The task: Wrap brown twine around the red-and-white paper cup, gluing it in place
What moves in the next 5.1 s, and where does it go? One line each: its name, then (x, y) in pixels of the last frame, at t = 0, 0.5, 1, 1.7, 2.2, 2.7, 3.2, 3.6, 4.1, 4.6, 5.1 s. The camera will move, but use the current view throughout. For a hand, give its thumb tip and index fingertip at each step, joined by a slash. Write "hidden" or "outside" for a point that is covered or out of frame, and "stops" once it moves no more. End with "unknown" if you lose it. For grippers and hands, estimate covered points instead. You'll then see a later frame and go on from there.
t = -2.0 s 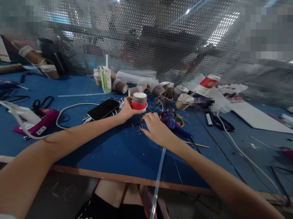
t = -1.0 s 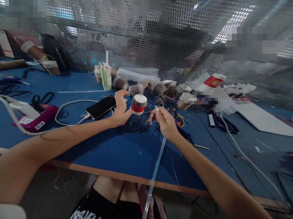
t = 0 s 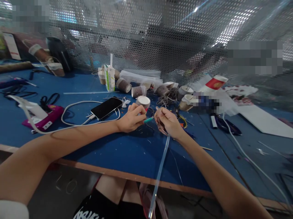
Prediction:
length of brown twine: (152, 117) (148, 121) (144, 126) (154, 122) (151, 121) (150, 122) (149, 122) (149, 122) (152, 123) stops
left hand: (145, 119)/(143, 122) (147, 122)/(142, 124) (146, 119)/(140, 121) (143, 117)/(139, 91) (140, 117)/(136, 93) (141, 118)/(140, 96) (140, 118)/(140, 96) (141, 119)/(141, 97) (140, 118)/(142, 94) (142, 115)/(147, 99) (141, 113)/(147, 101)
right hand: (154, 111)/(156, 117) (139, 117)/(148, 123) (141, 120)/(146, 125) (150, 108)/(153, 117) (148, 108)/(148, 115) (145, 111)/(145, 118) (144, 114)/(144, 120) (144, 111)/(145, 119) (147, 110)/(147, 117) stops

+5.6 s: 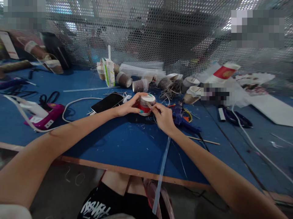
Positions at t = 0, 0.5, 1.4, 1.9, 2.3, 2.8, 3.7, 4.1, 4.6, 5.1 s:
left hand: (142, 112)/(148, 96) (143, 109)/(150, 96) (142, 112)/(150, 95) (143, 110)/(150, 95) (142, 110)/(150, 97) (143, 110)/(149, 98) (140, 107)/(149, 91) (133, 88)/(133, 83) (135, 92)/(135, 88) (134, 92)/(135, 90)
right hand: (150, 105)/(151, 113) (150, 105)/(150, 113) (149, 105)/(150, 113) (149, 105)/(150, 113) (149, 104)/(151, 114) (151, 106)/(154, 113) (159, 106)/(161, 86) (161, 105)/(157, 92) (167, 98)/(179, 95) (164, 101)/(169, 94)

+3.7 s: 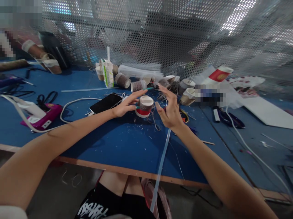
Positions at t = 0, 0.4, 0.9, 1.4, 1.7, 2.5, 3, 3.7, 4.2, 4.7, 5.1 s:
left hand: (138, 108)/(147, 92) (132, 89)/(132, 84) (133, 93)/(133, 89) (133, 92)/(133, 91) (135, 95)/(134, 92) (132, 97)/(133, 85) (132, 95)/(132, 84) (148, 96)/(144, 104) (157, 100)/(144, 110) (154, 101)/(148, 110) (149, 95)/(143, 105)
right hand: (157, 107)/(159, 87) (159, 106)/(155, 93) (165, 99)/(176, 96) (161, 102)/(167, 95) (155, 106)/(160, 100) (163, 103)/(173, 94) (173, 113)/(176, 101) (167, 116)/(165, 104) (169, 113)/(157, 106) (171, 110)/(161, 104) (178, 106)/(175, 104)

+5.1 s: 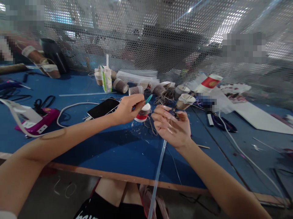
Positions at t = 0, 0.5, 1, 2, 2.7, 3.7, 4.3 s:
left hand: (145, 100)/(140, 110) (131, 87)/(127, 93) (147, 98)/(142, 108) (148, 90)/(136, 103) (154, 114)/(144, 107) (137, 94)/(132, 101) (140, 123)/(144, 99)
right hand: (173, 111)/(170, 109) (170, 110)/(165, 108) (164, 114)/(158, 109) (172, 103)/(170, 115) (167, 106)/(161, 112) (153, 113)/(158, 122) (160, 112)/(161, 96)

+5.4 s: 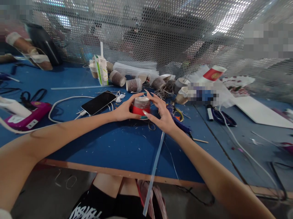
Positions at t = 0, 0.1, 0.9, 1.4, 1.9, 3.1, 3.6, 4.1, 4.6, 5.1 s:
red-and-white paper cup partly wrapped in twine: (141, 107) (142, 108) (142, 109) (142, 110) (142, 109) (139, 101) (138, 101) (137, 101) (138, 103) (139, 103)
length of brown twine: (151, 124) (151, 124) (151, 124) (151, 124) (151, 124) (147, 117) (146, 116) (146, 116) (146, 117) (145, 119)
left hand: (141, 118)/(145, 94) (141, 119)/(146, 93) (139, 118)/(147, 93) (138, 119)/(147, 94) (139, 118)/(147, 94) (139, 107)/(138, 95) (139, 109)/(135, 95) (139, 109)/(134, 95) (140, 112)/(136, 96) (138, 113)/(138, 93)

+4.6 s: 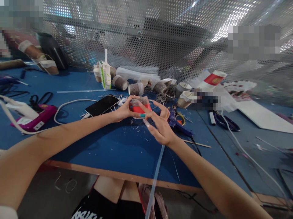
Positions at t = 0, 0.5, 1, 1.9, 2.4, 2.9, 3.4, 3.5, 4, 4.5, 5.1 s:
red-and-white paper cup partly wrapped in twine: (140, 106) (141, 107) (143, 110) (140, 105) (137, 101) (139, 102) (141, 103) (141, 103) (139, 108) (142, 106) (142, 106)
blue hot glue gun with long glue stick: (176, 124) (176, 124) (176, 124) (176, 124) (176, 124) (173, 120) (196, 97) (200, 96) (186, 113) (176, 121) (172, 121)
left hand: (142, 116)/(138, 99) (141, 117)/(140, 97) (140, 120)/(143, 103) (143, 115)/(143, 103) (140, 110)/(137, 96) (142, 114)/(141, 100) (138, 107)/(143, 103) (136, 97)/(142, 101) (136, 117)/(141, 97) (142, 116)/(141, 96) (144, 116)/(142, 95)
right hand: (147, 124)/(145, 122) (151, 123)/(143, 121) (167, 119)/(154, 126) (141, 118)/(153, 99) (154, 112)/(154, 116) (181, 129)/(180, 122) (185, 102)/(189, 104) (183, 96)/(187, 107) (166, 113)/(168, 118) (157, 121)/(163, 127) (158, 122)/(162, 127)

